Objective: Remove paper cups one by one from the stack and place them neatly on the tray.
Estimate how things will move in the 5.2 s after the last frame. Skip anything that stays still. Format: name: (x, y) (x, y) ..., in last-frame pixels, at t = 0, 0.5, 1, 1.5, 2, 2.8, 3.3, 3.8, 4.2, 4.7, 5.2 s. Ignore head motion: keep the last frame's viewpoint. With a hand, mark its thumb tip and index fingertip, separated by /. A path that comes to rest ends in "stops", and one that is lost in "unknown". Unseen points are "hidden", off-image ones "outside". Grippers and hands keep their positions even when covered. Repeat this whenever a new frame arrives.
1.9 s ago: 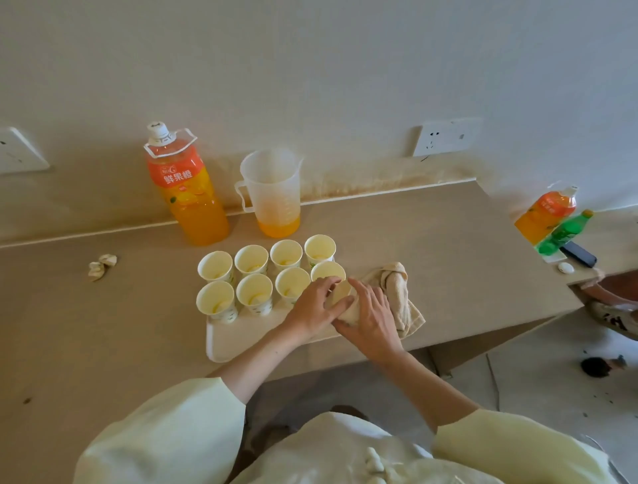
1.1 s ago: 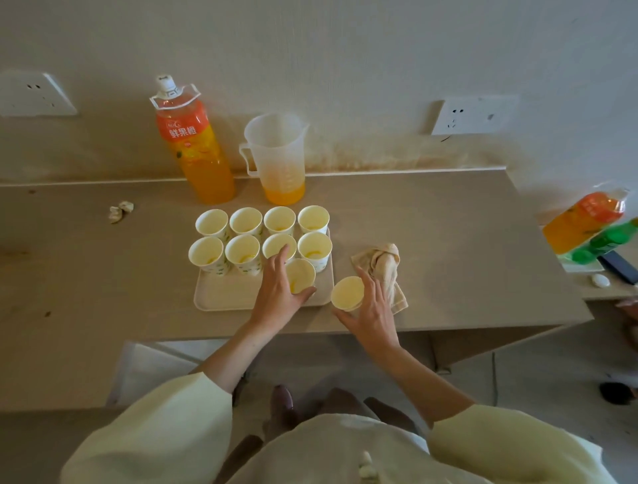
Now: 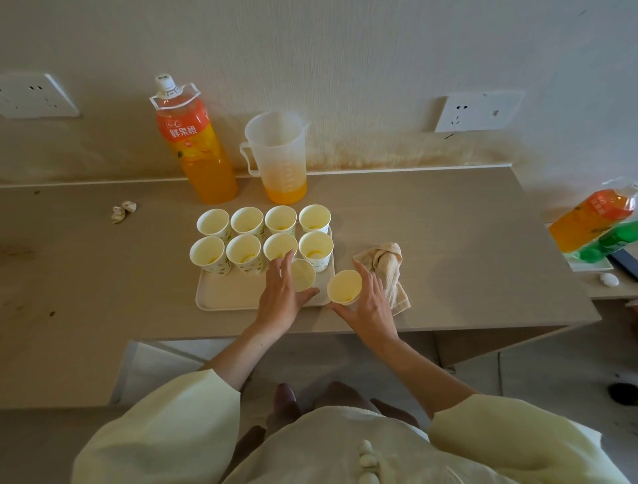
white paper cup: hidden hidden hidden hidden hidden (229, 283) (258, 278) (262, 279) (262, 279) (250, 279) (250, 279)
white paper cup (bottom of stack): (345, 288) (325, 294) (313, 298) (271, 310) (261, 299) (267, 312) (292, 309) (293, 306) (290, 305) (248, 309) (211, 292)
left hand: (318, 291)/(290, 251) (335, 300)/(319, 270) (328, 307)/(313, 279) (270, 295)/(267, 273) (260, 312)/(259, 273) (231, 279)/(219, 256) (269, 289)/(254, 241) (271, 291)/(257, 241) (271, 289)/(262, 244) (226, 277)/(226, 278) (199, 283)/(199, 290)
right hand: (327, 304)/(355, 259) (313, 312)/(330, 270) (304, 319)/(316, 274) (255, 332)/(265, 282) (242, 328)/(249, 279) (246, 326)/(265, 280) (270, 329)/(297, 280) (271, 322)/(297, 277) (267, 312)/(297, 276) (224, 324)/(250, 276) (184, 311)/(209, 259)

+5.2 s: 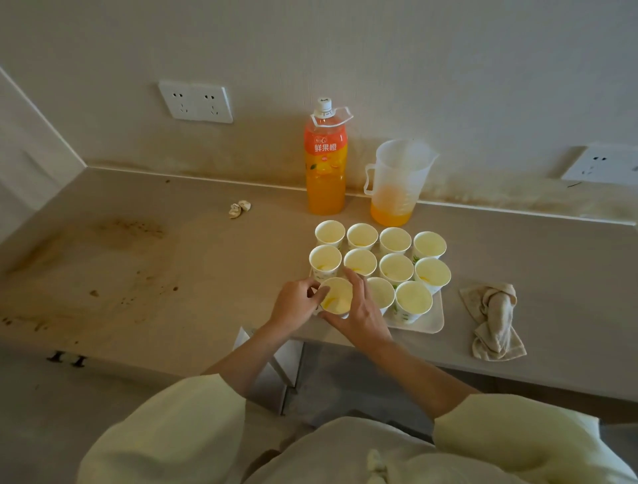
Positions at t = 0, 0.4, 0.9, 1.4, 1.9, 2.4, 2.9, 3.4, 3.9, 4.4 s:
left hand: (327, 287)/(322, 293) (319, 280)/(317, 292) (319, 281)/(317, 291) (322, 283)/(321, 295) (323, 274)/(315, 281) (387, 299)/(383, 298) (399, 307)/(400, 296) (398, 314)/(400, 295) (397, 314)/(400, 294) (398, 303)/(397, 291)
right hand: (317, 311)/(344, 266) (338, 309)/(359, 274) (351, 307)/(355, 291) (353, 311)/(359, 290) (365, 300)/(374, 289) (402, 325)/(414, 304) (418, 320)/(415, 309) (415, 324)/(416, 306) (409, 333)/(417, 312) (445, 323)/(438, 294)

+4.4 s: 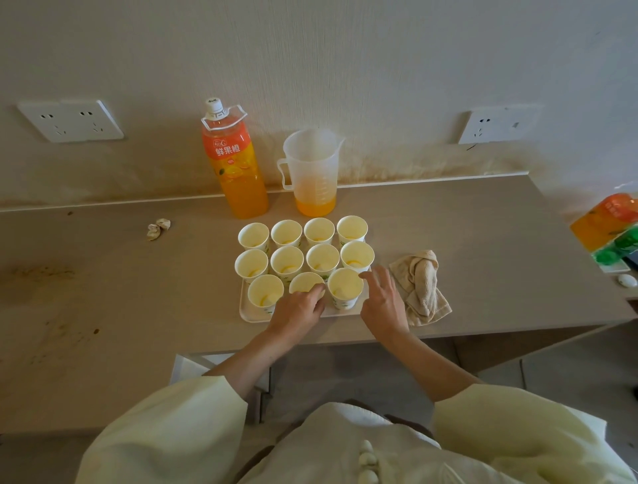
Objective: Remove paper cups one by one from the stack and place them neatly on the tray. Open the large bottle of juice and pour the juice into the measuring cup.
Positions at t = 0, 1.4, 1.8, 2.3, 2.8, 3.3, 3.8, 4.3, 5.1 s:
white paper cup: (306, 286) (318, 294) stops
white bottle cap: (213, 105) (213, 105) (212, 104) (223, 109) (226, 111) (221, 107) (220, 105) (219, 102) hidden
left hand: (325, 294)/(324, 282) (248, 183)/(242, 194) (205, 104)/(201, 121) (219, 106)/(217, 110) (220, 106)/(216, 110) (223, 107)/(218, 109) (219, 96)/(217, 103) (206, 108)/(210, 107) (223, 108)/(222, 98)
right hand: (374, 302)/(363, 276) (314, 193)/(300, 176) (238, 161)/(256, 137) (197, 140)/(232, 115) (206, 142)/(235, 112) stops

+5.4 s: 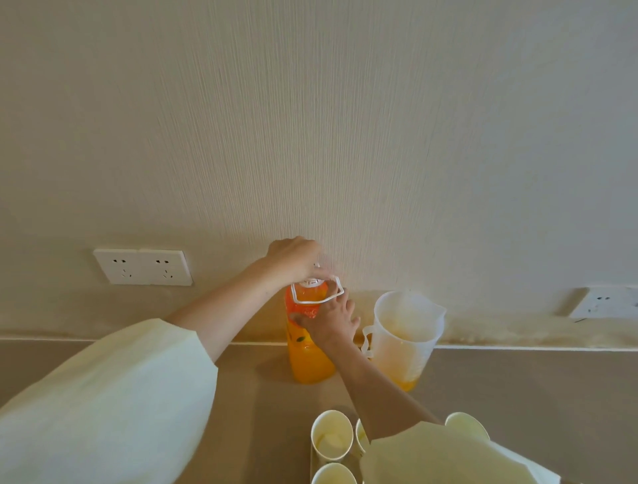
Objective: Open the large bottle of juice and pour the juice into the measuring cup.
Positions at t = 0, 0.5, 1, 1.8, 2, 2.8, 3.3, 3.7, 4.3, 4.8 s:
large orange juice bottle: (311, 331) (310, 330) (309, 328) (308, 327) (309, 330) (329, 326) (334, 327) (314, 333) (301, 338) (301, 336)
white bottle cap: hidden (285, 263) (283, 322) (282, 404) (281, 422) stops
left hand: (329, 272)/(313, 257) (292, 263)/(283, 267) (289, 360)/(277, 364) (285, 418)/(284, 394) (299, 391)/(276, 354) (340, 352)/(313, 306) (339, 349)/(321, 304) (323, 355)/(323, 290) (306, 352)/(321, 291) (306, 353)/(321, 290)
right hand: (291, 311)/(331, 275) (292, 311)/(331, 275) (289, 311)/(333, 280) (291, 315)/(333, 281) (308, 314)/(350, 275) (355, 280)/(350, 272) (364, 274)/(363, 269) (332, 308)/(349, 295) (314, 320)/(349, 292) (330, 307)/(343, 293)

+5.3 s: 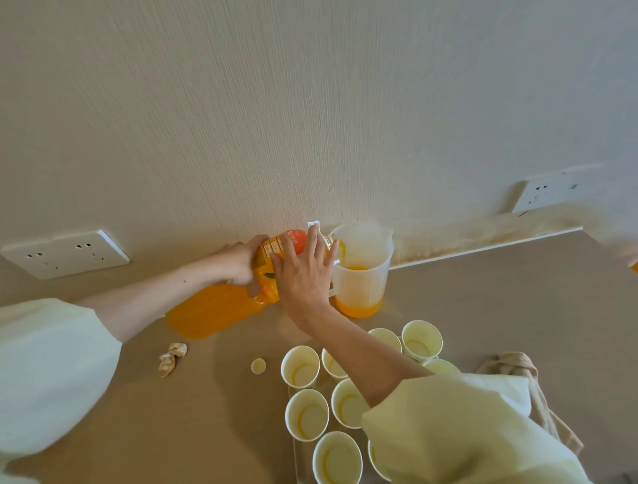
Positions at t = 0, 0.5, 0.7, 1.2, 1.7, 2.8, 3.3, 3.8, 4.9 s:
left hand: (257, 297)/(266, 237) (254, 286)/(264, 234) stops

